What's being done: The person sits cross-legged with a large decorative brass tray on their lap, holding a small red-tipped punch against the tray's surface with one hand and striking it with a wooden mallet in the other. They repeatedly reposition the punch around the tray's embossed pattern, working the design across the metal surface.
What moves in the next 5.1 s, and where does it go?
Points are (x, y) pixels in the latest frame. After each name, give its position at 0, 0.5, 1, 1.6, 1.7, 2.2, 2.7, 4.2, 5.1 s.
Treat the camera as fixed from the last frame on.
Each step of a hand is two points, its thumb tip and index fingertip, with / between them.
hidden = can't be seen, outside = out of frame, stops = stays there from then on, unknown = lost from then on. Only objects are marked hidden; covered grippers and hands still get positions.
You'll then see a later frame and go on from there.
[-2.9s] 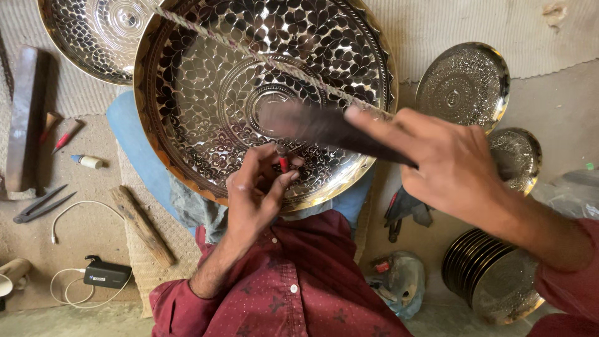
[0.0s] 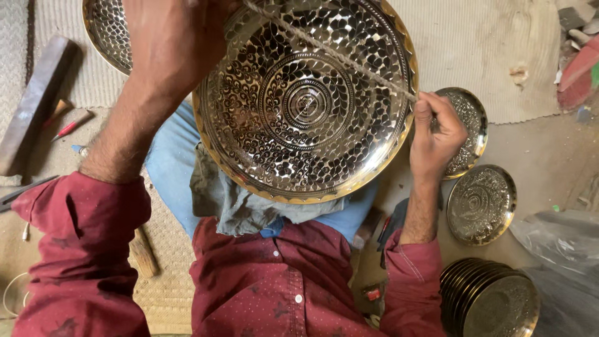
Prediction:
red-banded metal punch: hidden hidden hidden (315, 121) (316, 123) (320, 138) (322, 137) (327, 137) (320, 135)
dark wooden mallet: hidden hidden (368, 222) (407, 211) (447, 195) (470, 182) (479, 175) (376, 145) (371, 146)
right hand: (416, 79)/(418, 74) (411, 123)/(437, 97) (408, 160)/(431, 140) (377, 205)/(389, 187) (402, 206)/(418, 187) (396, 207)/(448, 185) (408, 194)/(482, 182) (390, 177)/(414, 140) (394, 179)/(413, 146)

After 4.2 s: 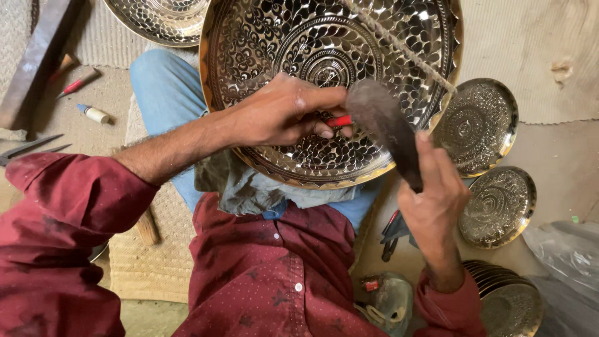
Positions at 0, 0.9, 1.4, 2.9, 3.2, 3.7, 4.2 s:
red-banded metal punch: (341, 121) (334, 118) (317, 120) (320, 124) (320, 125) (322, 113) (313, 128)
dark wooden mallet: (393, 134) (387, 135) (456, 152) (408, 136) (378, 142) (437, 134) (426, 142)
left hand: (331, 132)/(360, 105) (327, 124)/(346, 104) (308, 124)/(330, 111) (301, 126)/(329, 111) (306, 125)/(332, 113) (314, 121)/(331, 105) (296, 126)/(322, 119)
right hand: (403, 170)/(435, 132) (407, 173)/(433, 139) (407, 175)/(467, 156) (393, 181)/(419, 136) (402, 184)/(420, 137) (402, 176)/(442, 136) (413, 173)/(451, 145)

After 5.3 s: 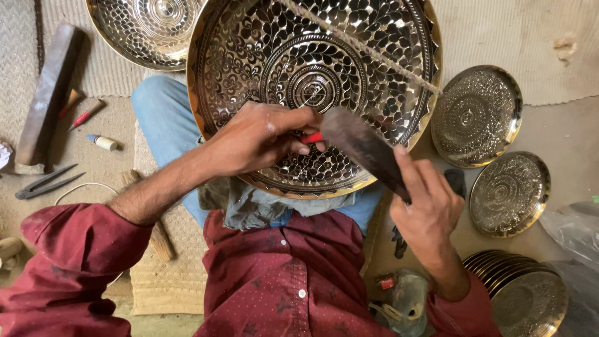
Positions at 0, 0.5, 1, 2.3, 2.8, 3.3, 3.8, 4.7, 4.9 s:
red-banded metal punch: (313, 138) (317, 138) (316, 139) (267, 148) (271, 155) stops
dark wooden mallet: (371, 153) (407, 145) (374, 150) (431, 190) (403, 150) (402, 117) (363, 146) (362, 133) (359, 135)
left hand: (298, 140)/(324, 126) (302, 145)/(327, 123) (302, 141)/(327, 125) (278, 158)/(269, 130) (269, 167)/(267, 138) (270, 166)/(255, 133) (272, 168)/(260, 137) (271, 167)/(265, 135) (269, 164)/(264, 135)
right hand: (395, 185)/(412, 145) (396, 187)/(417, 141) (404, 187)/(417, 142) (372, 185)/(429, 170) (395, 190)/(423, 149) (401, 164)/(397, 116) (402, 159)/(370, 114) (403, 156)/(372, 113) (407, 159)/(371, 115)

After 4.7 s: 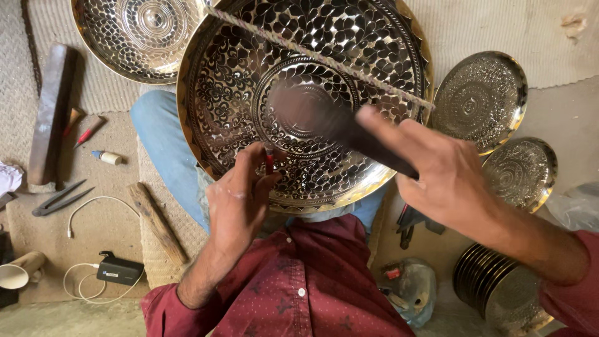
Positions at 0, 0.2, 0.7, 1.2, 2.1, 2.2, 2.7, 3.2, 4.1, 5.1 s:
red-banded metal punch: (271, 161) (269, 161) (266, 160) (282, 139) (299, 146) (299, 145) (301, 145) (303, 146) (301, 144) (303, 139)
dark wooden mallet: (360, 137) (357, 139) (361, 149) (429, 189) (383, 135) (368, 152) (383, 141) (386, 139) (413, 143) (384, 139)
left hand: (272, 175)/(263, 146) (270, 172)/(263, 144) (270, 167)/(259, 144) (288, 156)/(281, 124) (289, 156)/(303, 129) (288, 154)/(306, 129) (292, 156)/(308, 130) (293, 156)/(308, 132) (288, 154)/(307, 129) (295, 148)/(312, 124)
right hand: (402, 157)/(368, 119) (407, 160)/(368, 121) (405, 155)/(366, 122) (382, 178)/(436, 162) (394, 186)/(405, 139) (392, 185)/(405, 136) (398, 185)/(402, 133) (402, 178)/(404, 128) (406, 179)/(419, 135) (402, 178)/(409, 130)

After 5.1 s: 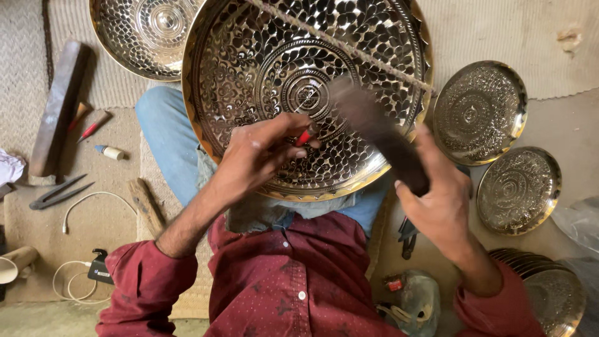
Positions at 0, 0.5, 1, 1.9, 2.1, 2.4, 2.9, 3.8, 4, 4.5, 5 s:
red-banded metal punch: (305, 136) (307, 136) (310, 138) (298, 135) (303, 152) (309, 163) (306, 154) (309, 157) (311, 157) (311, 159) (300, 145)
dark wooden mallet: (386, 139) (398, 130) (377, 142) (404, 154) (434, 189) (446, 190) (407, 163) (396, 147) (397, 146) (366, 165) (379, 162)
left hand: (296, 145)/(314, 120) (298, 143)/(315, 120) (302, 146)/(317, 125) (289, 149)/(308, 125) (300, 165)/(311, 136) (297, 173)/(319, 149) (293, 166)/(313, 146) (285, 167)/(315, 142) (287, 168)/(317, 145) (292, 167)/(321, 144) (286, 161)/(309, 137)
right hand: (404, 180)/(410, 128) (404, 178)/(410, 124) (406, 179)/(413, 128) (395, 190)/(425, 149) (377, 188)/(429, 168) (389, 203)/(442, 184) (391, 207)/(422, 163) (395, 204)/(408, 145) (395, 205)/(410, 146) (394, 205)/(415, 147) (391, 201)/(406, 153)

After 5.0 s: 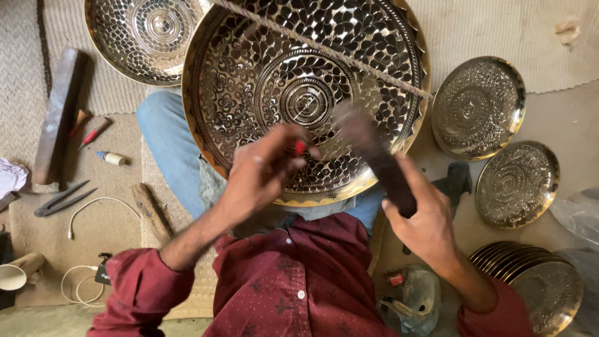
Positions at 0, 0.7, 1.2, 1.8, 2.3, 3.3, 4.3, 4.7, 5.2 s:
red-banded metal punch: (300, 147) (308, 154) (305, 151) (308, 152) (311, 153) (244, 118) (324, 144) (324, 139) (328, 138)
dark wooden mallet: (379, 161) (362, 152) (400, 128) (400, 130) (369, 155) (480, 192) (377, 141) (408, 124) (418, 116)
left hand: (287, 163)/(309, 140) (295, 165)/(314, 138) (297, 162)/(306, 145) (301, 161)/(313, 138) (301, 161)/(317, 136) (260, 131)/(245, 107) (318, 147)/(343, 126) (321, 145)/(334, 125) (321, 145)/(337, 126)
right hand: (391, 200)/(406, 152) (397, 177)/(408, 141) (397, 180)/(404, 129) (405, 180)/(409, 126) (407, 181)/(418, 128) (401, 179)/(449, 166) (409, 174)/(424, 148) (407, 171)/(425, 121) (407, 168)/(423, 117)

